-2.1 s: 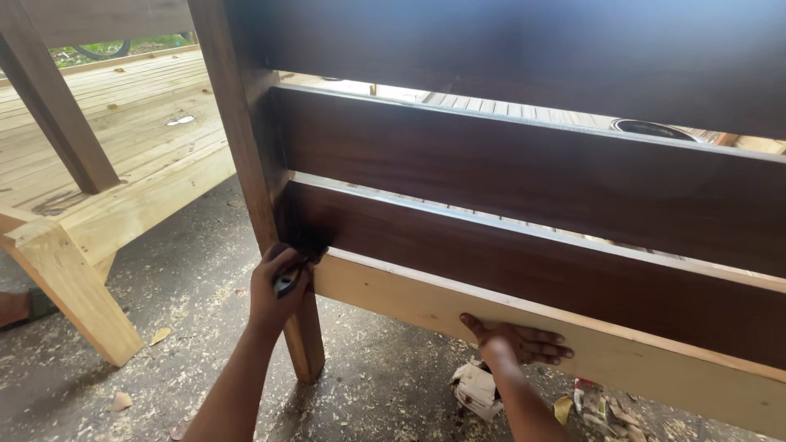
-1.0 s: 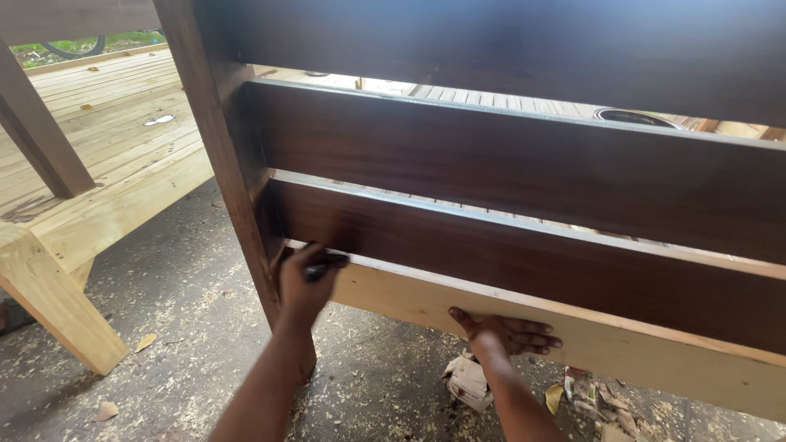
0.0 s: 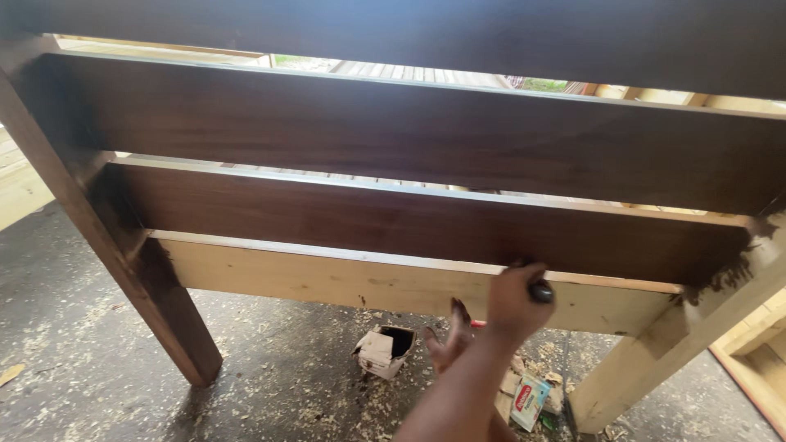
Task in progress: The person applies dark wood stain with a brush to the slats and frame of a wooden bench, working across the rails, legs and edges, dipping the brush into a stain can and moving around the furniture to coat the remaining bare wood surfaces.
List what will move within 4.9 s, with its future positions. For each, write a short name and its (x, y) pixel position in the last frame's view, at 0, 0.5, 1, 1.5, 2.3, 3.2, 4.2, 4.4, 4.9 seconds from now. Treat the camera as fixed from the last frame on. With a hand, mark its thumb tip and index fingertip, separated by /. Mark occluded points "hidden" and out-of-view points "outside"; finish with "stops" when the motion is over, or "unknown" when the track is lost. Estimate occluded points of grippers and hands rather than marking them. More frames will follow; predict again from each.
paintbrush with black and yellow handle: (536, 285) (482, 276) (298, 266) (212, 276) (372, 281) (678, 310) (643, 343) (615, 366) (612, 358)
left hand: (549, 275)/(552, 261) (496, 275)/(495, 260) (307, 267)/(306, 254) (224, 274)/(214, 259) (381, 281)/(383, 269) (699, 302)/(701, 290) (646, 356)/(646, 352) (623, 383)/(631, 375) (611, 374)/(617, 368)
right hand: (423, 324)/(459, 295) (463, 324)/(496, 298) (394, 303)/(448, 282) (320, 283)/(383, 281) (359, 314)/(411, 283) (630, 370)/(641, 360) (685, 378)/(685, 367) (669, 384)/(669, 374) (661, 377)/(663, 361)

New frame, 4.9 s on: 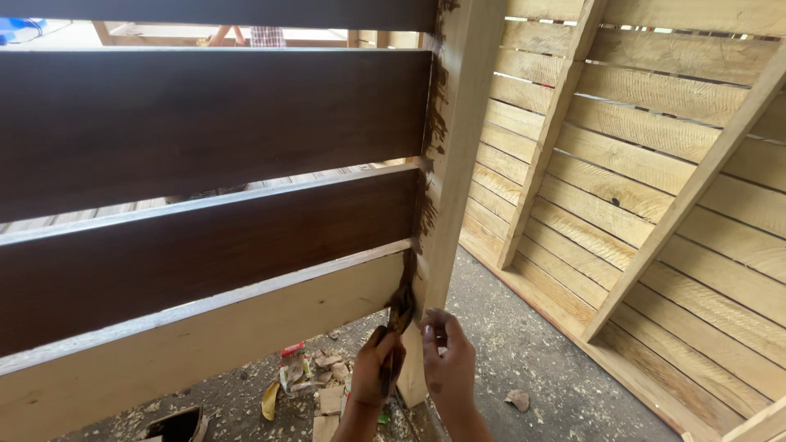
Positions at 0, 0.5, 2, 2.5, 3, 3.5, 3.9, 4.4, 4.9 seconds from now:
paintbrush with black and yellow handle: (397, 329) (400, 311) (315, 330) (204, 395) (382, 308) (326, 329) (227, 378) (348, 317) (289, 343)
left hand: (400, 344)/(403, 337) (401, 317)/(404, 317) (321, 349)/(322, 345) (220, 394)/(207, 383) (399, 328)/(407, 308) (340, 347)/(340, 342) (235, 370)/(233, 381) (360, 326)/(363, 335) (291, 351)/(294, 338)
right hand: (431, 329)/(430, 312) (441, 322)/(442, 306) (443, 326)/(442, 310) (407, 325)/(405, 305) (450, 322)/(449, 306) (469, 324)/(469, 305) (458, 323)/(456, 307) (448, 319)/(446, 304) (431, 315)/(430, 299)

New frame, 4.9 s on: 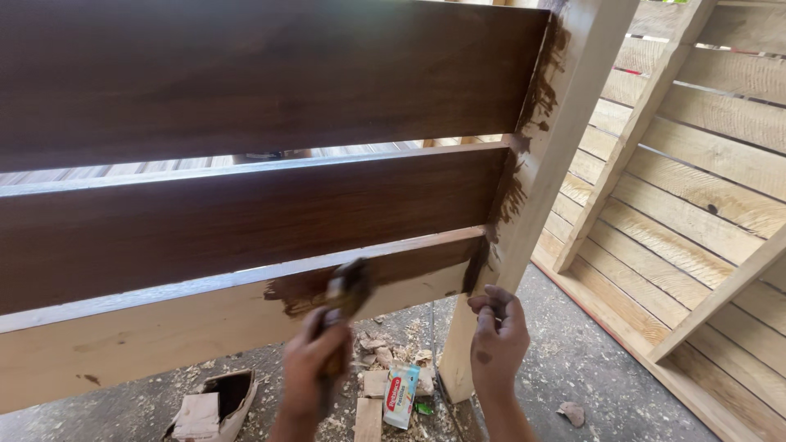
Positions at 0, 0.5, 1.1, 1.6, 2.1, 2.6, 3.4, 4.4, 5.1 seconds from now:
paintbrush with black and yellow handle: (339, 322) (380, 311) (336, 347) (371, 338) (455, 311) (231, 314) (173, 13) (275, 125) (247, 139)
left hand: (341, 331)/(344, 318) (395, 319)/(396, 330) (347, 375)/(354, 367) (378, 358)/(378, 351) (455, 325)/(462, 312) (246, 328)/(246, 312) outside/(207, 17) (286, 121)/(281, 125) (230, 125)/(236, 134)
right hand: (490, 311)/(488, 293) (494, 307)/(495, 290) (492, 309)/(493, 287) (502, 305)/(502, 287) (491, 305)/(495, 287) (426, 285)/(425, 265) (463, 160)/(459, 148) (361, 20)/(370, 39) (388, 43)/(390, 58)

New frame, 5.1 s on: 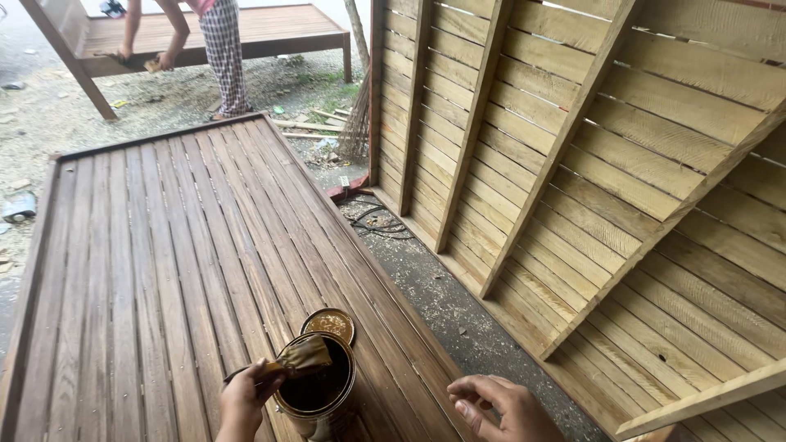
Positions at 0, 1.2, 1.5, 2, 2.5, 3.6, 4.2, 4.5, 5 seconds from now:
paintbrush with black and yellow handle: (280, 366) outside outside outside outside outside outside outside outside
left hand: (260, 358)/(268, 361) outside outside outside outside outside outside outside outside
right hand: (460, 407)/(452, 390) outside outside outside outside outside outside outside outside

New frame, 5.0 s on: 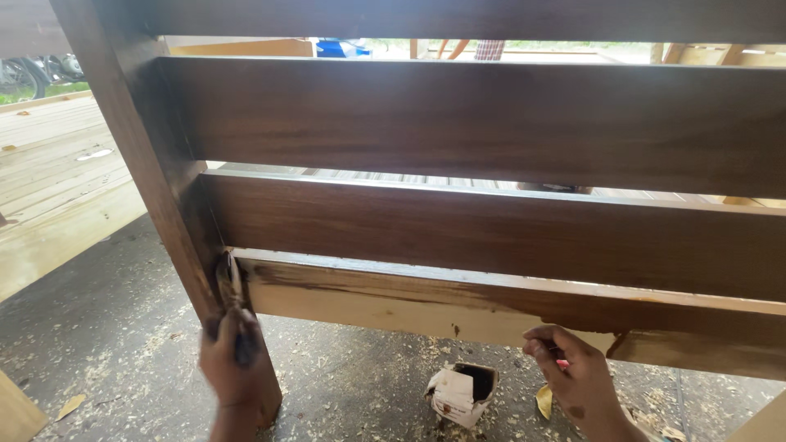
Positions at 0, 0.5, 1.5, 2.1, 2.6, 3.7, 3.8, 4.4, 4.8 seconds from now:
paintbrush with black and yellow handle: (235, 307) (426, 329) (273, 297) (284, 291) (403, 311) (309, 319) (302, 321) (645, 362) (533, 341)
left hand: (251, 320)/(244, 308) (449, 365)/(450, 346) (293, 313)/(288, 300) (304, 307)/(300, 303) (432, 342)/(433, 331) (315, 336)/(315, 329) (323, 339)/(320, 328) (660, 428)/(674, 428) (535, 373)/(541, 366)
right hand: (532, 346)/(529, 341) (549, 340)/(543, 329) (547, 337)/(545, 328) (547, 321)/(547, 311) (580, 319)/(580, 310) (640, 333)/(639, 324) (639, 331)/(639, 322) (719, 340)/(720, 337) (754, 348)/(751, 342)

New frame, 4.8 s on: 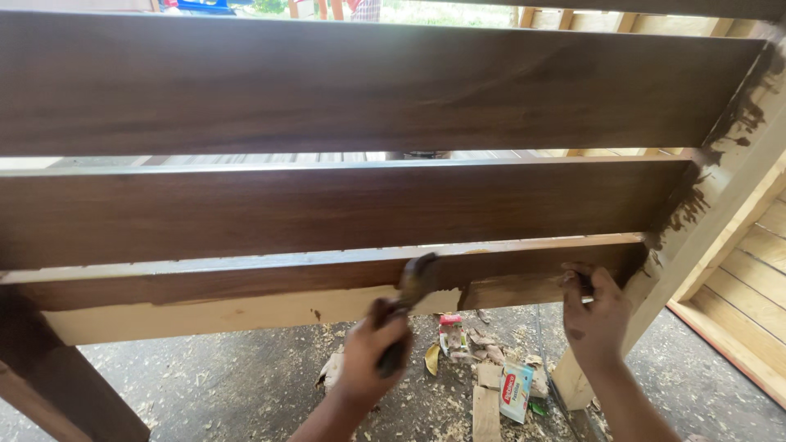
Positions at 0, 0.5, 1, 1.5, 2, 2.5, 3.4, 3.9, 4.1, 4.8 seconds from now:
paintbrush with black and yellow handle: (404, 307) (377, 265) (537, 247) (475, 298) (472, 317) (598, 313) (601, 304) (496, 314) (430, 323) (551, 320)
left hand: (408, 336)/(412, 329) (370, 249)/(368, 250) (546, 226)/(532, 223) (477, 329)/(477, 319) (474, 348)/(477, 345) (618, 338)/(625, 335) (600, 343)/(622, 337) (505, 345)/(507, 337) (431, 344)/(433, 339) (549, 351)/(568, 346)
right hand: (572, 276)/(571, 272) (564, 271)/(561, 268) (604, 269)/(599, 267) (648, 286)/(647, 277) (667, 298)/(668, 292) (699, 312)/(697, 308) (680, 307)/(678, 301) (631, 295)/(630, 287) (617, 291)/(618, 285) (680, 311)/(679, 306)

